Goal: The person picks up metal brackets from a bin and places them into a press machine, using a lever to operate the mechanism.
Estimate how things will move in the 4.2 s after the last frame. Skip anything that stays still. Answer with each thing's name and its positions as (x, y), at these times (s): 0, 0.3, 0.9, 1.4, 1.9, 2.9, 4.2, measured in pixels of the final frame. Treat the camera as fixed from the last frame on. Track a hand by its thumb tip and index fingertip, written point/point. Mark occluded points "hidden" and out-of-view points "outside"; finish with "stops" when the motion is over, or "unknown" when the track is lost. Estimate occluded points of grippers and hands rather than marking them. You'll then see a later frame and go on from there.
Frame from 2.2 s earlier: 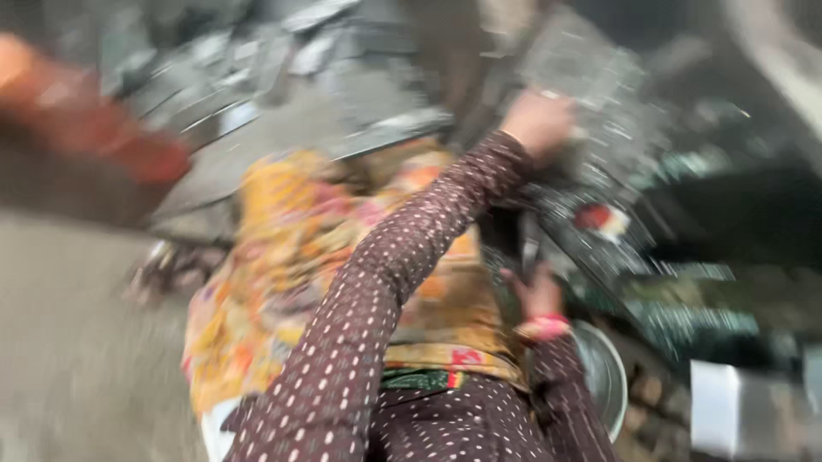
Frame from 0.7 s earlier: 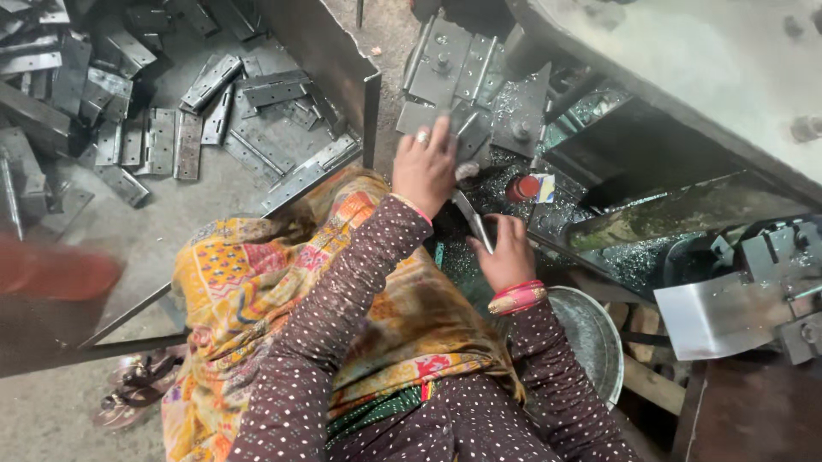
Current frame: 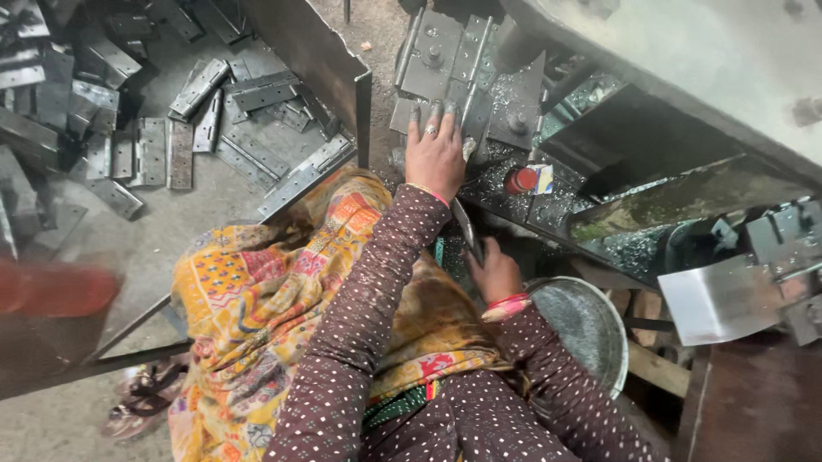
curved metal press lever: (467, 231) (474, 220) (475, 222) (473, 221) (476, 216) (474, 222) (465, 222)
steel hinge bracket: (467, 113) (469, 118) (469, 110) (469, 108) (469, 99) (479, 77) (430, 127)
left hand: (456, 144)/(453, 122) (457, 149)/(451, 129) (460, 140)/(452, 117) (464, 141)/(454, 125) (462, 136)/(454, 114) (466, 116)/(463, 105) (479, 142)/(479, 132)
right hand: (460, 260)/(484, 241) (462, 253)/(492, 234) (460, 252)/(492, 236) (460, 257)/(489, 238) (462, 253)/(492, 230) (459, 262)/(491, 244) (466, 239)/(491, 213)

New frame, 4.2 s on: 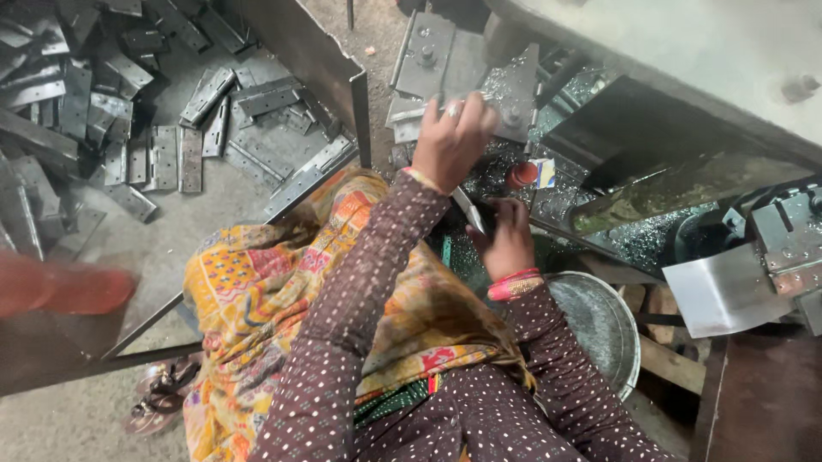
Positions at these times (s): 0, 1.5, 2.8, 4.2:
steel hinge bracket: (430, 115) (465, 100) (471, 51) (472, 45)
steel hinge bracket: (190, 159) (190, 159) (190, 159) (163, 149)
left hand: (479, 129)/(479, 119) (459, 136)/(455, 120) (465, 94)/(463, 80) (186, 159)/(188, 161)
right hand: (470, 227)/(495, 200) (459, 256)/(485, 231) (464, 247)/(493, 231) (477, 220)/(493, 192)

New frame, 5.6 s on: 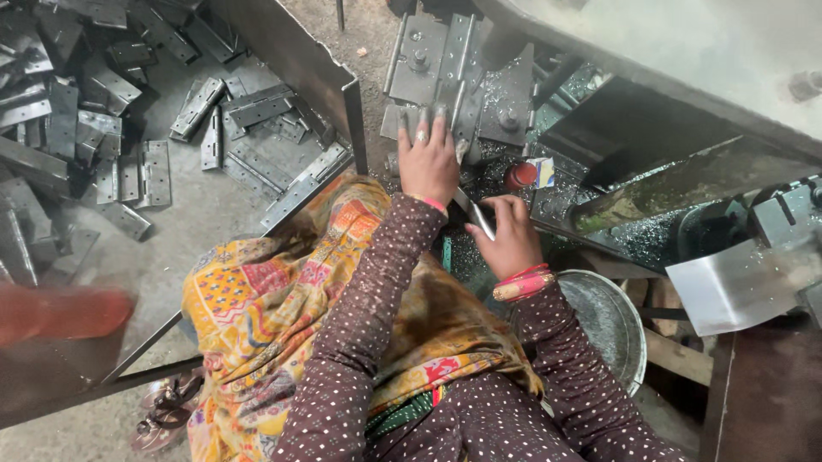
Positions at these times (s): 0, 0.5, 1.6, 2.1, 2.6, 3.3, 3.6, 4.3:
curved metal press lever: (477, 216) (472, 220) (472, 209) (472, 210) (471, 221) (471, 215) (468, 208) (462, 235)
steel hinge bracket: (452, 105) (457, 116) (457, 85) (461, 74) (462, 71) (459, 128) (441, 121) (458, 112)
left hand: (450, 149)/(443, 128) (452, 162)/(445, 137) (454, 125)/(449, 110) (456, 118)/(455, 105) (450, 111)/(451, 103) (461, 146)/(460, 136) (449, 146)/(435, 125) (452, 151)/(446, 128)
right hand: (470, 231)/(488, 205) (462, 256)/(490, 234) (464, 248)/(493, 228) (464, 249)/(495, 231) (462, 247)/(490, 231) (487, 218)/(517, 182) (483, 217)/(512, 181) (456, 275)/(477, 248)

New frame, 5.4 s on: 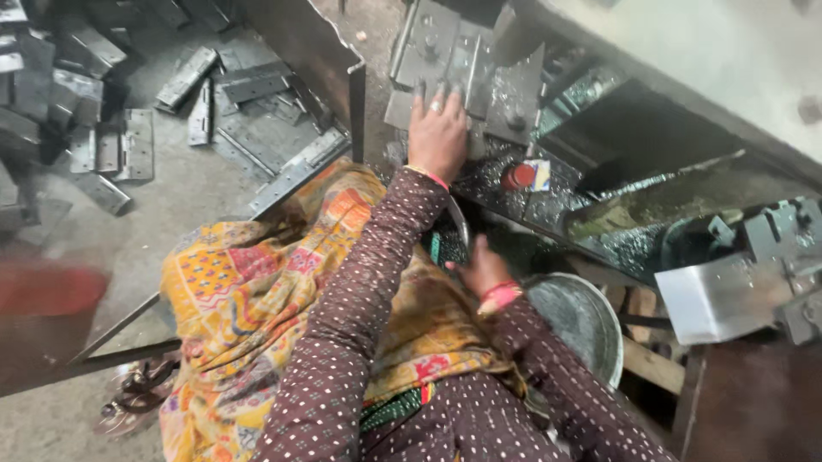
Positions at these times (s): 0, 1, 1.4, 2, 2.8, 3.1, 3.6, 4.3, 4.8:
curved metal press lever: (460, 223) (464, 216) (469, 207) (456, 195) (467, 204) (451, 221) (461, 202) (450, 227) (449, 227)
steel hinge bracket: (471, 72) (462, 42) (462, 42) (462, 42) (462, 42) (462, 42) (462, 42) hidden hidden
steel hinge bracket: (200, 114) (200, 114) (214, 108) (272, 63) (450, 96) (454, 93) (454, 74) (459, 65) (463, 51)
left hand: (468, 121)/(463, 101) (203, 122)/(176, 108) (195, 130)/(180, 114) (270, 111)/(263, 96) (440, 134)/(438, 114) (442, 135)/(440, 114) (448, 115)/(441, 92) (454, 106)/(451, 91) (453, 86)/(451, 73)
right hand: (452, 260)/(481, 241) (481, 222)/(500, 195) (484, 218)/(501, 194) (467, 208)/(484, 186) (461, 219)/(480, 194) (445, 257)/(468, 234) (453, 240)/(478, 222) (442, 257)/(465, 243) (440, 259)/(468, 239)

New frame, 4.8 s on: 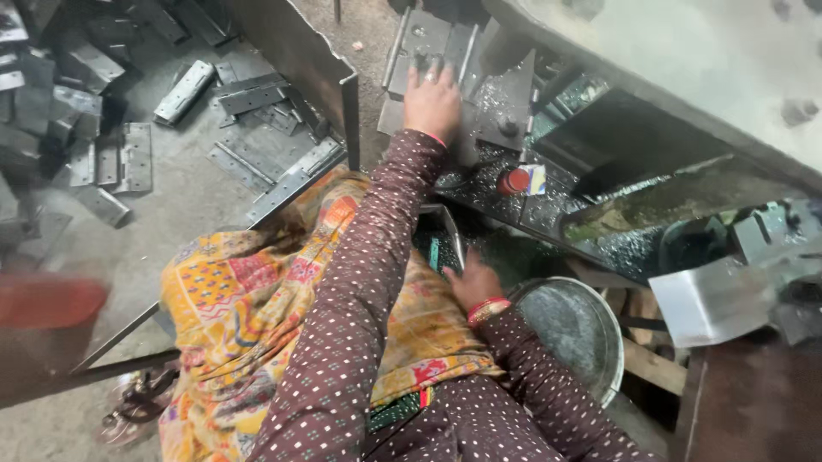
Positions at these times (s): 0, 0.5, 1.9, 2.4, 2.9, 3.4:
curved metal press lever: (453, 235) (487, 219) (460, 222) (458, 226) (464, 225) (468, 227)
steel hinge bracket: (464, 59) (467, 160) (459, 109) (460, 94) (467, 78) (468, 64)
left hand: (454, 94)/(452, 81) (449, 180)/(450, 159) (448, 146)/(446, 120) (452, 136)/(447, 114) (460, 118)/(458, 102) (446, 114)/(442, 110)
right hand: (445, 268)/(473, 247) (476, 225)/(507, 188) (453, 262)/(480, 235) (451, 266)/(478, 246) (454, 264)/(486, 244) (458, 268)/(486, 256)

